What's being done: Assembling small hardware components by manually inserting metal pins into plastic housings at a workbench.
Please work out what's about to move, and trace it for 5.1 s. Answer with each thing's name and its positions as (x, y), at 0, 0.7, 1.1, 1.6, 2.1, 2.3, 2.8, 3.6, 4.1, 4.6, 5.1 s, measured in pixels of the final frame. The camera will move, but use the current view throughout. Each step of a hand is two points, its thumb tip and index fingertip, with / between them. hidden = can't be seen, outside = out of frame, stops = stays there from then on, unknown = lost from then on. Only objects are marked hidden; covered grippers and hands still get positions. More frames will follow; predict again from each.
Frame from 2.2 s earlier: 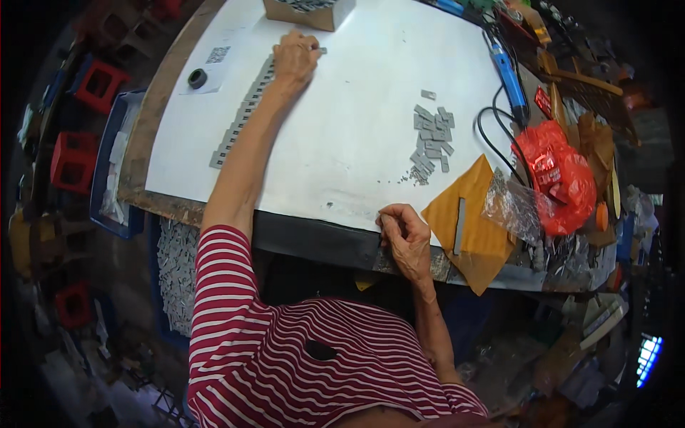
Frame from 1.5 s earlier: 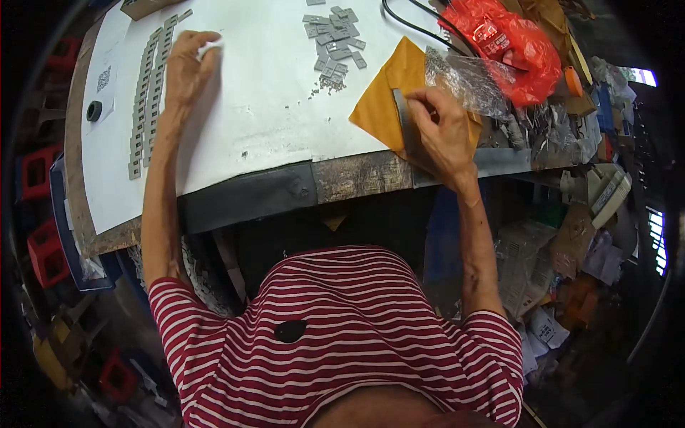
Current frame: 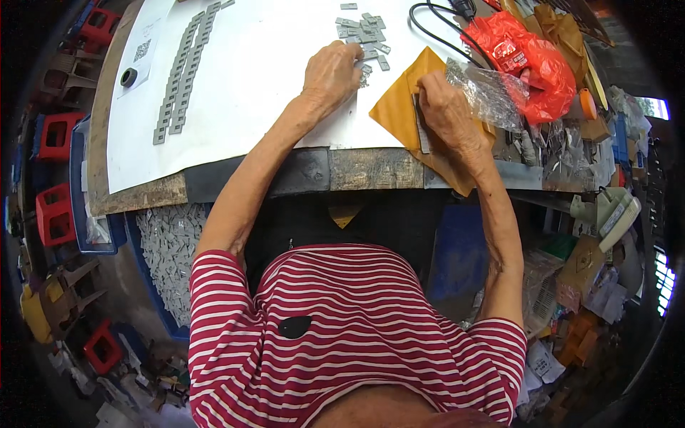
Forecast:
small grey rectangular housing: hidden (343, 106) (331, 111) (326, 118) (325, 125) (326, 120) (324, 109) (243, 39) (234, 16) (231, 9) (226, 8)
left hand: (354, 68)/(355, 57) (343, 98)/(344, 90) (328, 105)/(327, 101) (326, 109)/(327, 105) (327, 113)/(330, 111) (325, 111)/(329, 111) (325, 113)/(327, 98) (246, 43)/(242, 38) (235, 20)/(233, 17) (228, 11)/(228, 9) (315, 46)/(323, 40)
right hand: (426, 90)/(427, 87) (386, 104)/(382, 106) (352, 113)/(349, 114) (344, 115)/(346, 114) (340, 120)/(341, 118) (338, 118)/(338, 118) (342, 103)/(338, 105) (341, 117)/(338, 115) (342, 119)/(340, 117) (339, 124)/(336, 118) (338, 119)/(335, 114)

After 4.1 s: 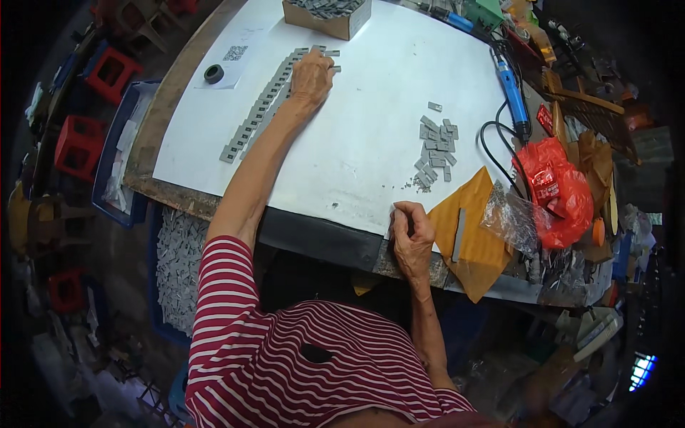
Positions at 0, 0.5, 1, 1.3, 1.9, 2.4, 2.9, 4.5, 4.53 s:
small grey rectangular housing: hidden hidden hidden hidden (421, 165) (409, 189) (392, 206) (405, 231) (405, 231)
left hand: (333, 71)/(332, 67) (329, 58)/(330, 55) (398, 135)/(406, 132) (424, 161)/(413, 149) (415, 158)/(406, 156) (405, 181)/(404, 174) (391, 194)/(392, 186) (402, 217)/(403, 214) (402, 216)/(403, 214)
right hand: (399, 212)/(397, 208) (396, 216)/(396, 210) (398, 212)/(397, 207) (394, 226)/(394, 219) (472, 210)/(472, 204) (469, 209)/(469, 209) (471, 207)/(471, 206) (412, 224)/(410, 221) (412, 223)/(410, 220)

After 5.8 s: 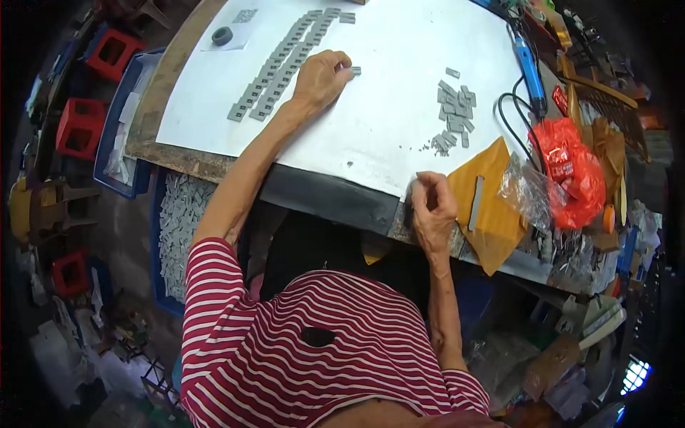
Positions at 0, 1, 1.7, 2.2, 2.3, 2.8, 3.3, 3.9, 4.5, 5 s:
small grey rectangular housing: (354, 71) (349, 35) (349, 30) (349, 26) (349, 26) (349, 26) (349, 26) (349, 26) (349, 26) hidden
small grey rectangular housing: hidden hidden hidden hidden hidden hidden (434, 140) (422, 157) (425, 169) (432, 177)
left hand: (352, 73)/(347, 66) (343, 37)/(343, 33) (351, 40)/(357, 35) (438, 136)/(438, 124) (439, 140)/(438, 127) (434, 135)/(427, 126) (430, 142)/(423, 137) (417, 158)/(414, 154) (420, 170)/(421, 165) (424, 172)/(431, 168)
right hand: (417, 186)/(420, 180) (415, 186)/(417, 180) (413, 183)/(415, 177) (412, 189)/(415, 182) (414, 194)/(417, 188) (487, 200)/(486, 195) (488, 180)/(490, 176) (487, 178)/(489, 176) (490, 179)/(492, 176) (473, 192)/(470, 190)

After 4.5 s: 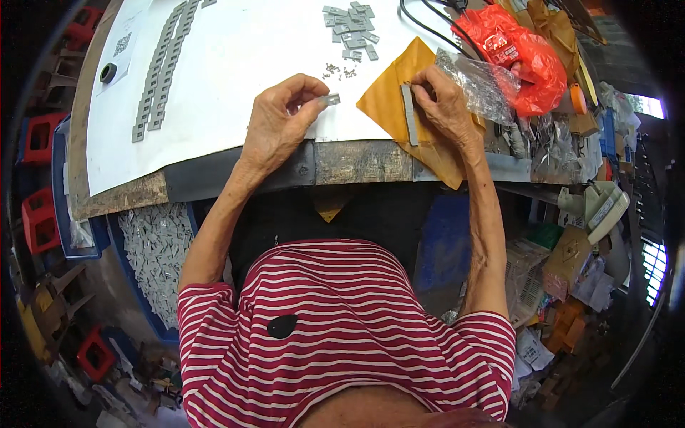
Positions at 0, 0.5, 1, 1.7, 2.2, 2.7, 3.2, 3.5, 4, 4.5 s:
small grey rectangular housing: (331, 100) (334, 106) (327, 114) (321, 114) (323, 121) (321, 121) (317, 124) (318, 127) (317, 122) (260, 50)
left hand: (324, 103)/(325, 98) (327, 103)/(337, 96) (327, 107)/(331, 100) (324, 113)/(330, 107) (323, 117)/(329, 109) (323, 121)/(328, 109) (323, 121)/(326, 110) (324, 124)/(328, 112) (322, 122)/(326, 108) (265, 59)/(265, 51)
right hand: (420, 86)/(422, 82) (397, 104)/(394, 103) (352, 114)/(351, 118) (349, 116)/(346, 119) (346, 118)/(345, 123) (344, 119)/(344, 122) (343, 121)/(338, 119) (342, 122)/(339, 120) (337, 113)/(339, 115) (342, 111)/(334, 105)

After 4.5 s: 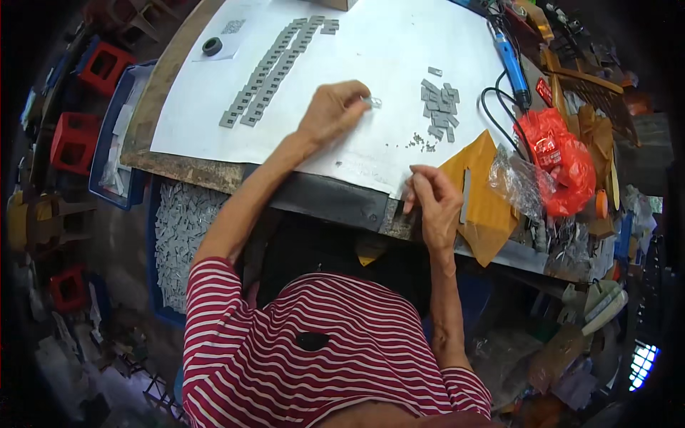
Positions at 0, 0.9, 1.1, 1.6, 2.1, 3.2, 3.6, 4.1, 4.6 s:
small grey rectangular housing: (372, 102) (334, 50) (329, 41) (327, 38) stops
small grey rectangular housing: hidden hidden hidden hidden hidden (405, 118) (409, 139) (433, 174) (429, 181)
left hand: (365, 107)/(366, 99) (329, 51)/(330, 50) (324, 42)/(327, 40) (334, 44)/(335, 42) (421, 79)/(424, 75) (396, 115)/(393, 114) (401, 140)/(397, 135) (426, 172)/(426, 167) (424, 183)/(427, 175)
right hand: (417, 176)/(411, 169) (400, 227)/(395, 219) (394, 236)/(389, 228) (397, 236)/(394, 227) (405, 250)/(404, 241) (473, 172)/(474, 168) (474, 168)/(475, 166) (480, 175)/(477, 179) (446, 184)/(444, 190)

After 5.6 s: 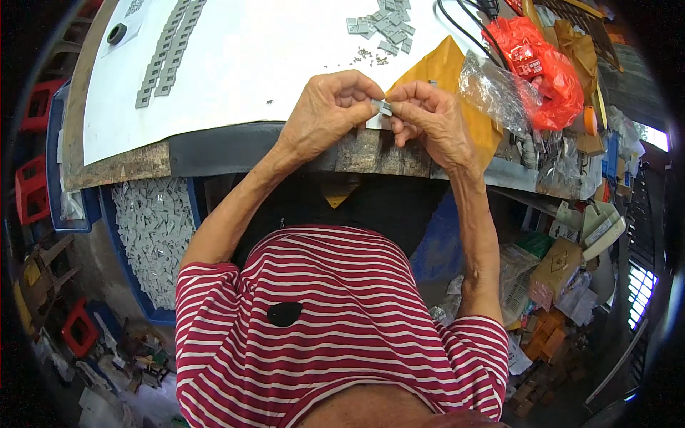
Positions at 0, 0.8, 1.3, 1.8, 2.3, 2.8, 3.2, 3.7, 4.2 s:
small grey rectangular housing: (382, 107) (315, 39) outside outside outside stops
small grey rectangular housing: outside outside outside outside outside outside outside (331, 22) (324, 45)
left hand: (375, 110)/(380, 101) (309, 46)/(309, 36) outside outside outside outside outside (321, 25)/(325, 19) (318, 51)/(319, 43)
right hand: (396, 101)/(392, 102) (420, 90)/(411, 87) (442, 130)/(433, 124) (450, 155)/(445, 145) (454, 151)/(447, 144) (462, 145)/(454, 140) (456, 87)/(453, 83) (441, 83)/(441, 78) (440, 82)/(442, 81)

